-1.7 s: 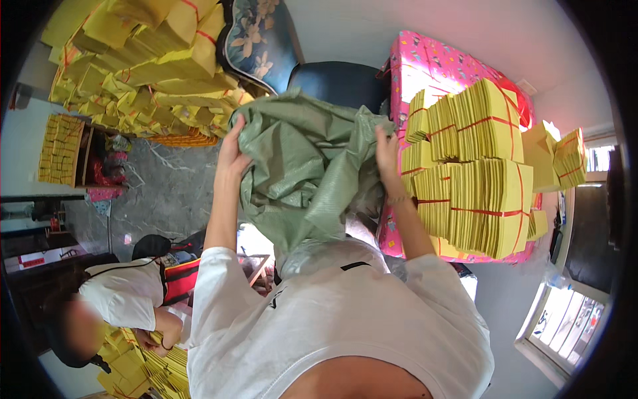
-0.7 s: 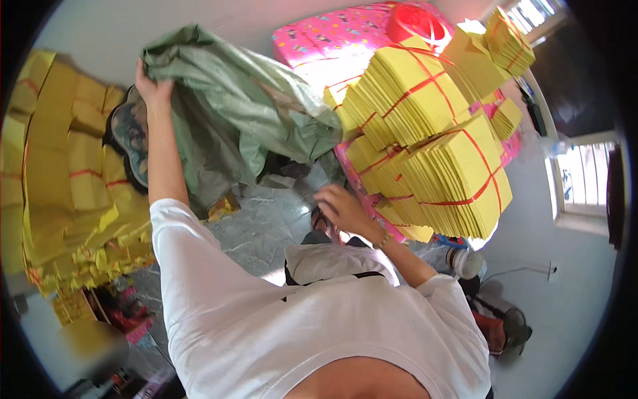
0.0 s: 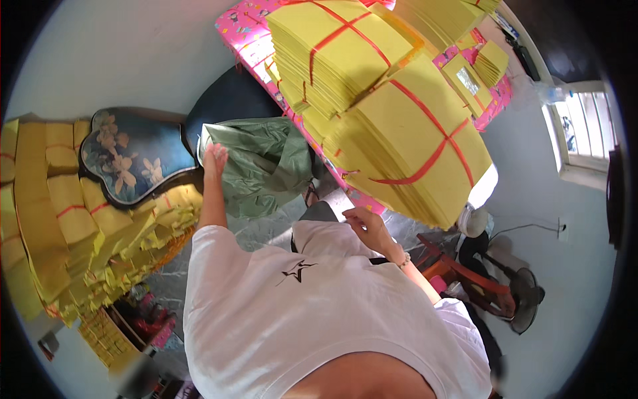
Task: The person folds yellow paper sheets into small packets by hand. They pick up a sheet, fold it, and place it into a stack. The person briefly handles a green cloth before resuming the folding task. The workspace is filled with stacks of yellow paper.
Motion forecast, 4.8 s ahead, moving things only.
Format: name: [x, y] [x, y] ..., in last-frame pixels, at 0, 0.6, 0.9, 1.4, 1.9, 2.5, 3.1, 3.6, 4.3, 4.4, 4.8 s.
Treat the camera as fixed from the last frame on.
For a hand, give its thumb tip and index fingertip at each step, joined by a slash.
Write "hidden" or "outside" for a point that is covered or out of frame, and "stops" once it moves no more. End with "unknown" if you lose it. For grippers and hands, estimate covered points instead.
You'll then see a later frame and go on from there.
left hand: [210, 145]/[211, 143] [250, 207]/[246, 207] [258, 197]/[259, 201] [296, 224]/[296, 220] [418, 186]/[424, 180] [443, 167]/[440, 161] [451, 172]/[446, 167] [423, 176]/[408, 191] [427, 158]/[417, 149] [428, 157]/[417, 149] [433, 151]/[423, 145]
right hand: [351, 222]/[346, 215] [354, 237]/[349, 234] [338, 234]/[345, 234] [420, 206]/[423, 210] [451, 193]/[448, 182] [472, 136]/[468, 131] [455, 131]/[441, 109] [452, 152]/[443, 142] [451, 142]/[443, 137] [456, 130]/[448, 123] [462, 122]/[456, 114]

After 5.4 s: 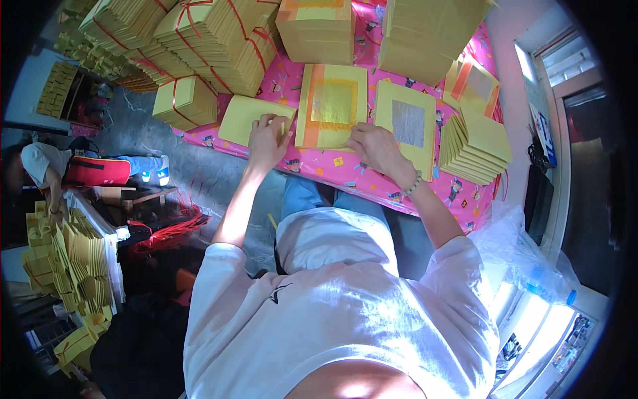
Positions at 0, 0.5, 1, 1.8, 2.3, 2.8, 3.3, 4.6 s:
yellow paper sheet with gold foil: [333, 106] [333, 105] [333, 105] [343, 109] [342, 112] [348, 113] [352, 112] [359, 126]
left hand: [289, 132]/[284, 119] [309, 148]/[311, 131] [305, 146]/[310, 130] [321, 129]/[325, 112] [328, 125]/[313, 96] [334, 113]/[332, 93] [337, 98]/[345, 94] [338, 118]/[340, 103]
right hand: [353, 145]/[357, 144] [353, 138]/[356, 139] [352, 134]/[356, 135] [357, 122]/[368, 88] [343, 135]/[349, 108] [351, 121]/[353, 104] [362, 108]/[355, 104] [369, 119]/[366, 112]

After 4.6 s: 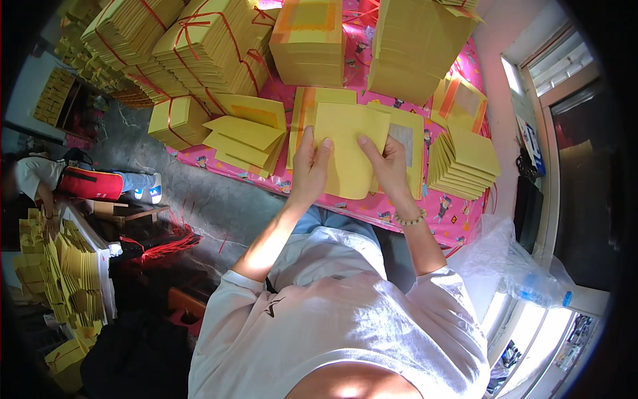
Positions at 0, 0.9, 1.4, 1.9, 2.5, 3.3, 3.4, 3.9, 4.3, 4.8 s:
yellow paper sheet with gold foil: [349, 148] [346, 160] [341, 154] [329, 146] [327, 155] [263, 130] [256, 135] [237, 143] [238, 145] [246, 145]
left hand: [329, 140]/[331, 125] [326, 142]/[330, 130] [320, 135]/[325, 126] [309, 134]/[312, 124] [313, 147]/[313, 137] [263, 171]/[262, 155] [264, 174]/[262, 158] [270, 179]/[266, 169] [251, 162]/[243, 152] [265, 142]/[248, 120]
right hand: [359, 140]/[356, 134] [360, 149]/[354, 151] [354, 156]/[348, 161] [351, 176]/[348, 180] [362, 163]/[356, 162] [297, 108]/[294, 112] [287, 113]/[285, 116] [265, 121]/[268, 121] [265, 125]/[268, 123] [274, 125]/[273, 118]

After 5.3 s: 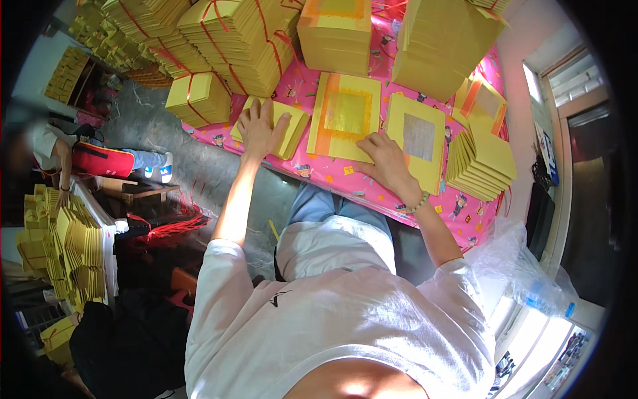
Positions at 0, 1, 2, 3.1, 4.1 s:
left hand: [287, 118]/[267, 99] [319, 150]/[327, 131] [318, 151]/[326, 138] [334, 143]/[342, 129] [345, 137]/[337, 113]
right hand: [361, 163]/[362, 146] [365, 147]/[367, 147] [359, 157]/[367, 146] [362, 142]/[362, 133] [350, 142]/[355, 118]

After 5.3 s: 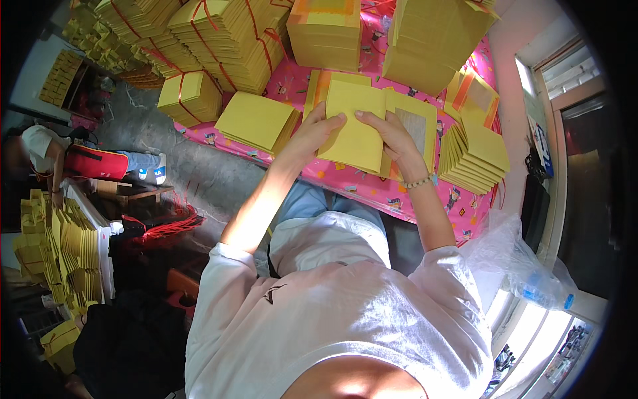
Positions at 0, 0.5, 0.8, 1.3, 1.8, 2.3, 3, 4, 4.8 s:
yellow paper sheet with gold foil: [355, 127] [357, 131] [357, 136] [351, 139] [338, 144] [328, 147] [281, 148] [253, 121] [260, 122]
left hand: [345, 115]/[346, 105] [344, 126]/[343, 109] [340, 133]/[339, 116] [336, 131]/[337, 117] [325, 134]/[328, 122] [310, 138]/[313, 126] [263, 152]/[258, 135] [239, 127]/[244, 122] [248, 128]/[246, 128]
right hand: [359, 113]/[355, 108] [357, 129]/[367, 108] [358, 135]/[366, 111] [368, 123]/[363, 118] [364, 125]/[357, 132] [345, 145]/[341, 148] [320, 173]/[321, 175] [278, 103]/[280, 102] [336, 150]/[337, 132]

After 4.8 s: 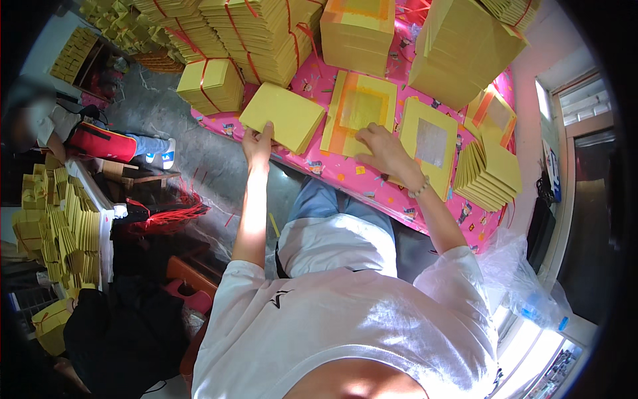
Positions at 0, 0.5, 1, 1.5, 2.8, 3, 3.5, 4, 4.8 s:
yellow paper sheet with gold foil: [361, 112] [361, 112] [361, 113] [364, 113] [364, 113] [365, 109] [372, 117] [372, 127] [375, 131]
left hand: [269, 122]/[266, 122] [262, 125]/[253, 127] [269, 137]/[266, 131] [329, 151]/[334, 140] [341, 150]/[349, 140] [346, 142]/[356, 133] [353, 141]/[356, 135] [356, 149]/[362, 138] [362, 124]/[365, 111]
right hand: [358, 154]/[360, 136] [367, 153]/[371, 151] [368, 149]/[370, 148] [368, 149]/[369, 147] [366, 147]/[370, 146] [370, 140]/[376, 128] [375, 147]/[396, 101] [368, 160]/[374, 122] [377, 130]/[379, 119]

